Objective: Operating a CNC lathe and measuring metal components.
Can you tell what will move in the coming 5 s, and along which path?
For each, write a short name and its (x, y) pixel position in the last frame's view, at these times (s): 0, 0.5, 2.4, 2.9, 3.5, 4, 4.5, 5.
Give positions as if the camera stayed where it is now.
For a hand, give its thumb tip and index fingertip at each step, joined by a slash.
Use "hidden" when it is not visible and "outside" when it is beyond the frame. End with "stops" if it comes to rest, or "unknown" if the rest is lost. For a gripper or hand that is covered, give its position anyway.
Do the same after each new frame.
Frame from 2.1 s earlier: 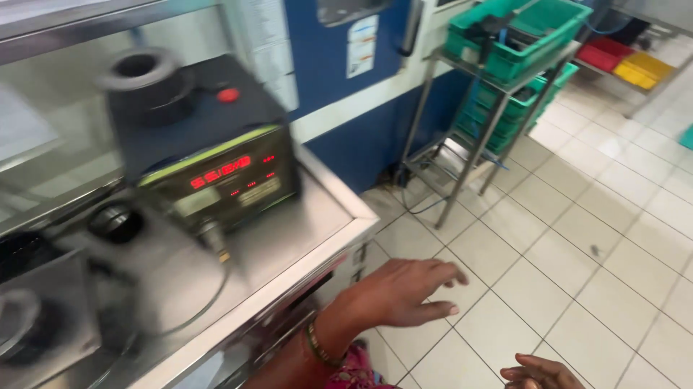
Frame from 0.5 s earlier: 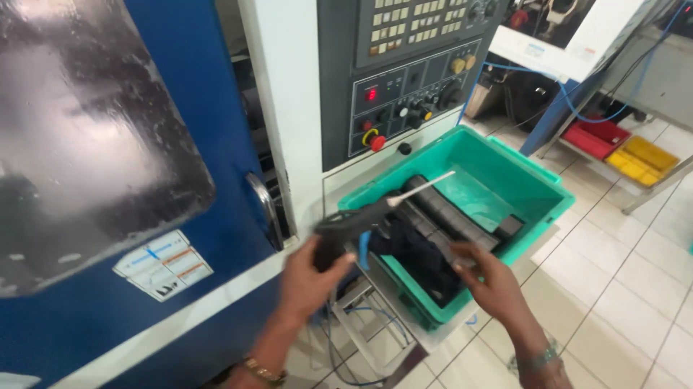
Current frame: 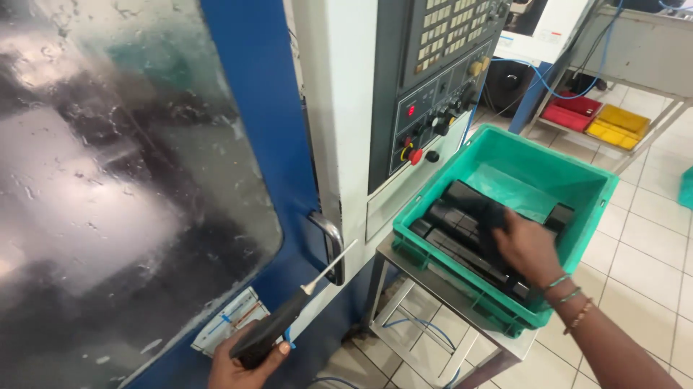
black air blow gun with blue trigger: (271, 326) (375, 247) (205, 316) (204, 307) outside (259, 264) (171, 211) (167, 209)
blue sliding lathe door with window: (152, 194) (229, 169) (87, 311) (29, 319) outside stops
dark cloth rag: (485, 225) (492, 251) hidden hidden hidden hidden hidden hidden
black metal ring workpiece: (560, 216) (560, 216) (526, 211) (486, 188) (423, 152) (262, 189) (166, 155) (118, 147)
left hand: (284, 344)/(274, 323) (377, 268)/(362, 257) (223, 317)/(205, 331) (219, 305)/(197, 313) outside/(194, 376) (293, 286)/(278, 288) (209, 221)/(183, 240) (207, 221)/(179, 242)
right hand: (496, 233)/(503, 209) (566, 200)/(564, 183) (533, 228)/(521, 196) unknown

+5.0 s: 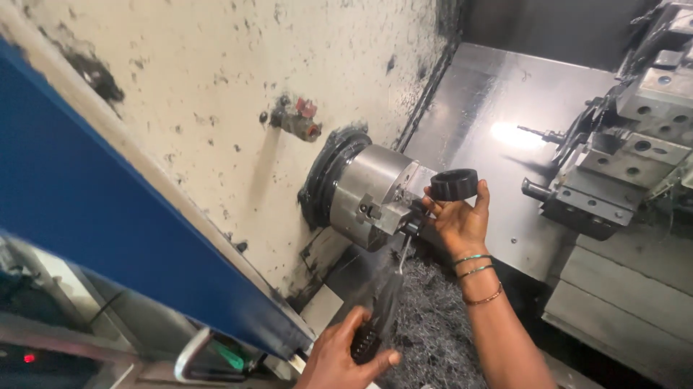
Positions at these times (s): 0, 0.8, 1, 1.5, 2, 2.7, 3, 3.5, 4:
black air blow gun with blue trigger: (379, 316) (383, 328) (384, 303) (410, 309) (394, 272) (424, 286) (421, 292) (417, 280) (431, 286)
black metal ring workpiece: (454, 185) (454, 194) (479, 211) (510, 284) (483, 286) (503, 294) (509, 299) stops
black metal ring workpiece: (415, 219) (421, 230) (444, 237) (471, 325) (452, 322) (467, 330) (473, 335) stops
left hand: (397, 357)/(370, 318) (391, 365)/(373, 331) (402, 333)/(375, 302) (424, 339)/(411, 323) (412, 298)/(384, 279) (430, 326)/(416, 296) (421, 330)/(413, 302) (414, 317)/(410, 289) (434, 330)/(420, 293)
right hand: (485, 183)/(436, 182) (486, 190)/(441, 194) (510, 208)/(461, 208) (544, 283)/(497, 273) (521, 282)/(476, 274) (541, 296)/(497, 283) (546, 298)/(500, 285) stops

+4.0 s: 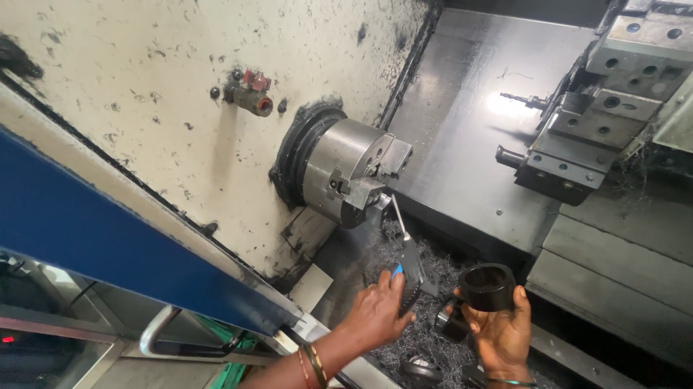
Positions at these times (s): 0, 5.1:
black metal ring workpiece: (488, 286) (400, 212)
right hand: (524, 288)/(485, 272) (420, 247)/(441, 228)

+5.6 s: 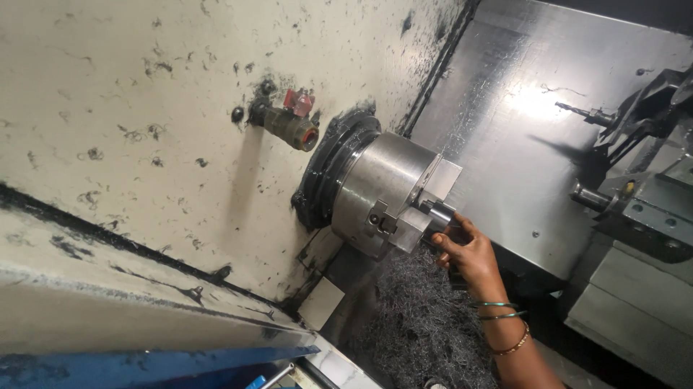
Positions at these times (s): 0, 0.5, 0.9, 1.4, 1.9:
black air blow gun with blue trigger: hidden outside (296, 308) (279, 245) (229, 190)
blue sliding lathe door with window: (130, 371) (130, 371) (263, 135) (284, 180) (193, 110)
black metal ring workpiece: (437, 218) (458, 267) (500, 281) stops
right hand: (432, 239)/(453, 217) (451, 268)/(474, 251) outside outside outside

